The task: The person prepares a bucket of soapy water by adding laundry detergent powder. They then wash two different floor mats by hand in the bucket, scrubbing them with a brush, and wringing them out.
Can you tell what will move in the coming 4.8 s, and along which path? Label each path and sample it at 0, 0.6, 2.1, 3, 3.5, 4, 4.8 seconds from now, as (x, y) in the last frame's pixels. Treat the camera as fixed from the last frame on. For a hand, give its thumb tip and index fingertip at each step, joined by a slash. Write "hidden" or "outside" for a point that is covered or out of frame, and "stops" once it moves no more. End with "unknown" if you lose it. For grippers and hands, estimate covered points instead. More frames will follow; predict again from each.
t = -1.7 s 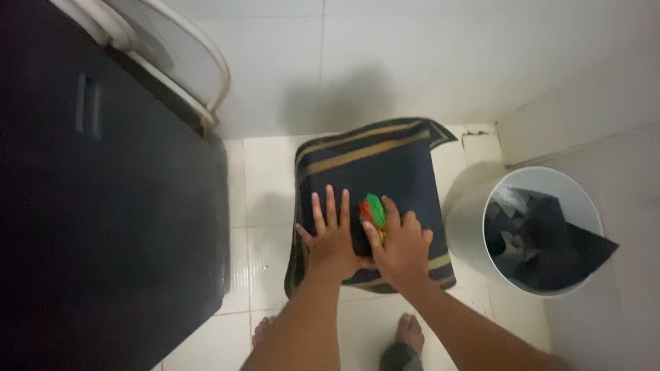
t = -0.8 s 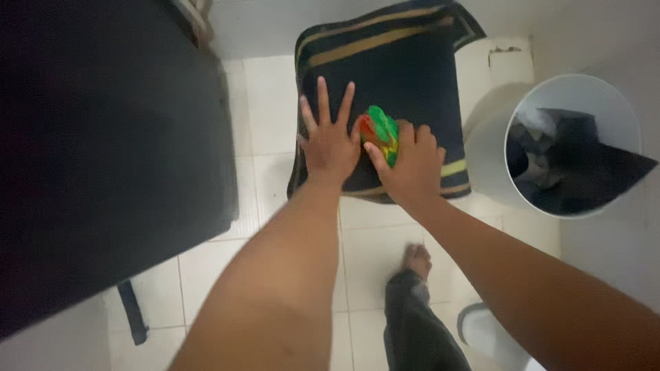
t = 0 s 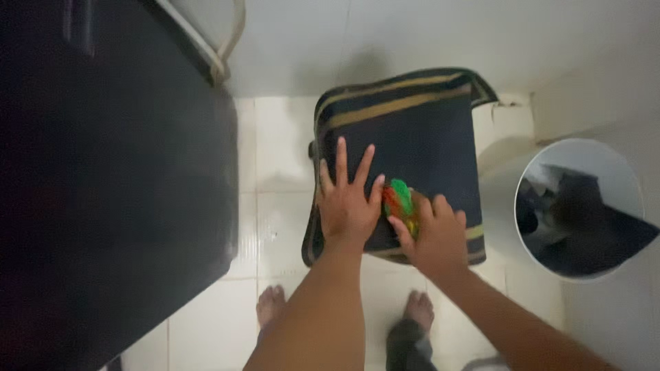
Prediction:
green and red scrub brush: (401, 206) (397, 209) (425, 109) (390, 114) (402, 189) (398, 151) (402, 103)
left hand: (383, 178)/(371, 145) (379, 179)/(367, 148) (375, 182)/(367, 152) (368, 181)/(362, 150) (367, 178)/(361, 149) (365, 180)/(360, 151) (320, 186)/(309, 187)
right hand: (396, 221)/(418, 196) (389, 218)/(411, 194) (410, 126)/(436, 109) (385, 134)/(407, 109) (391, 200)/(411, 171) (391, 170)/(413, 143) (382, 122)/(381, 93)

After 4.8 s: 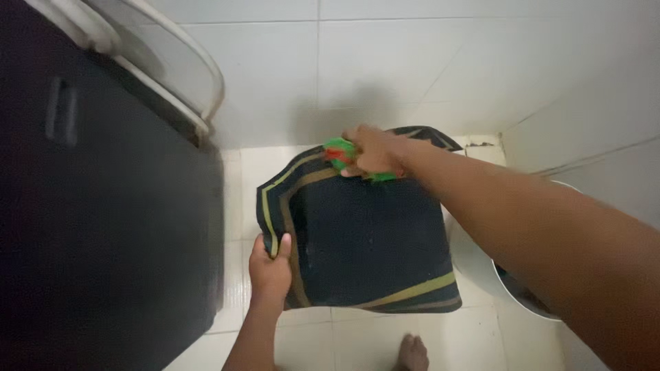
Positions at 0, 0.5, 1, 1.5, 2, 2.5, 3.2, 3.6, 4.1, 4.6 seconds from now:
dark floor mat with yellow and tan stripes: (359, 225) (388, 243) (387, 239) (385, 247) (380, 240) (379, 241) (381, 237) (382, 245) (376, 235) (379, 239)
green and red scrub brush: (356, 161) (443, 171) (355, 216) (361, 169) (349, 254) (348, 242) (353, 208) (364, 180) (352, 251) (335, 181)
left hand: (284, 240)/(276, 239) (323, 265)/(316, 258) (347, 273)/(322, 233) (368, 308)/(332, 228) (366, 293)/(332, 223) (369, 300)/(335, 224) (368, 302)/(335, 225) (364, 304)/(331, 226) stops
right hand: (337, 180)/(339, 150) (422, 179)/(430, 164) (345, 236)/(368, 205) (353, 184)/(373, 165) (354, 268)/(367, 241) (347, 252)/(363, 233) (349, 228)/(362, 220) (355, 198)/(369, 196) (349, 264)/(359, 246) (334, 201)/(348, 190)

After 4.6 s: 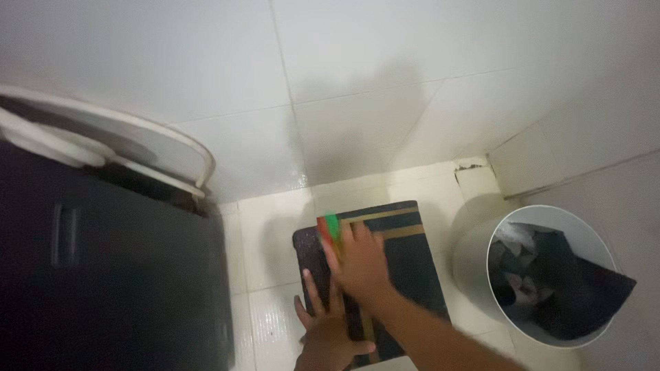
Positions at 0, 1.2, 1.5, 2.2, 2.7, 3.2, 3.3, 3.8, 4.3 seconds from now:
dark floor mat with yellow and tan stripes: (384, 278) (383, 270) (391, 267) (385, 274) (395, 268) (348, 261) stops
green and red scrub brush: (330, 235) (359, 259) (350, 223) (354, 263) (366, 263) (344, 274) stops
left hand: (376, 351)/(336, 272) (374, 350)/(331, 267) (375, 352)/(334, 267) (377, 354)/(336, 279) (359, 305)/(336, 283) (151, 349)/(210, 312) outside/(139, 330) outside outside
right hand: (333, 249)/(346, 234) (356, 274)/(371, 262) (344, 242)/(362, 224) (345, 261)/(368, 235) (372, 267)/(383, 257) (253, 295)/(284, 275) (121, 299)/(193, 266) unknown

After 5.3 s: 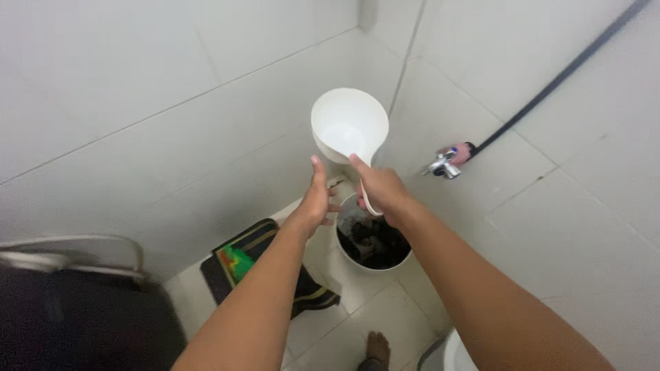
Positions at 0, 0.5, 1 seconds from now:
white plastic water dipper: (351, 132) (407, 148) (414, 182)
left hand: (316, 158)/(322, 166) (367, 150)/(365, 157) (372, 176)/(368, 184)
right hand: (353, 155)/(358, 190) (407, 170)/(409, 207) (413, 204)/(415, 238)

